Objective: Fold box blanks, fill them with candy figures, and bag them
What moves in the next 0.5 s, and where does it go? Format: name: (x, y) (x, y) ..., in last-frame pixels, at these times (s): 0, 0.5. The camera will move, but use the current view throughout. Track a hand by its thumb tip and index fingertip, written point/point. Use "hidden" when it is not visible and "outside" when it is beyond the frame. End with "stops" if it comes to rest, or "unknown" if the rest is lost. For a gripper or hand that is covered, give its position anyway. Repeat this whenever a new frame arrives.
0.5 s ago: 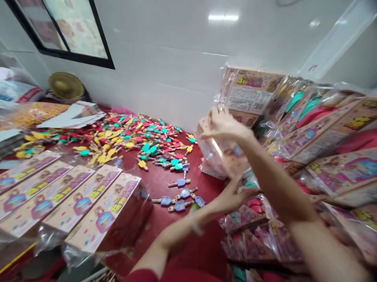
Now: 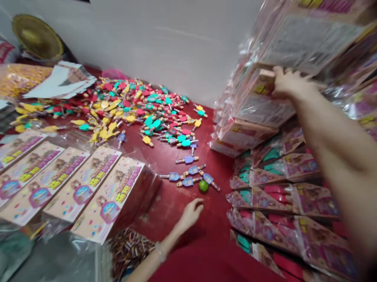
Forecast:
left hand: (205, 208)/(208, 203) (204, 203)/(205, 189)
right hand: (272, 77)/(279, 79) (198, 169)/(210, 172)

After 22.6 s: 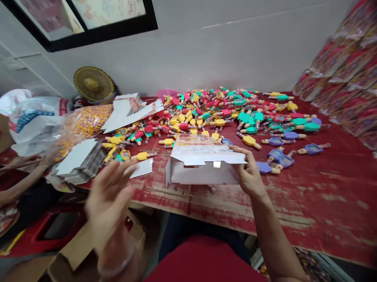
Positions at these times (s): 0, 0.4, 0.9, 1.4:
left hand: (155, 185)/(135, 153) (185, 163)/(178, 154) (182, 163)/(176, 155) (185, 164)/(174, 154)
right hand: (232, 158)/(233, 151) (229, 163)/(231, 152) (222, 164)/(233, 148) (250, 171)/(234, 156)

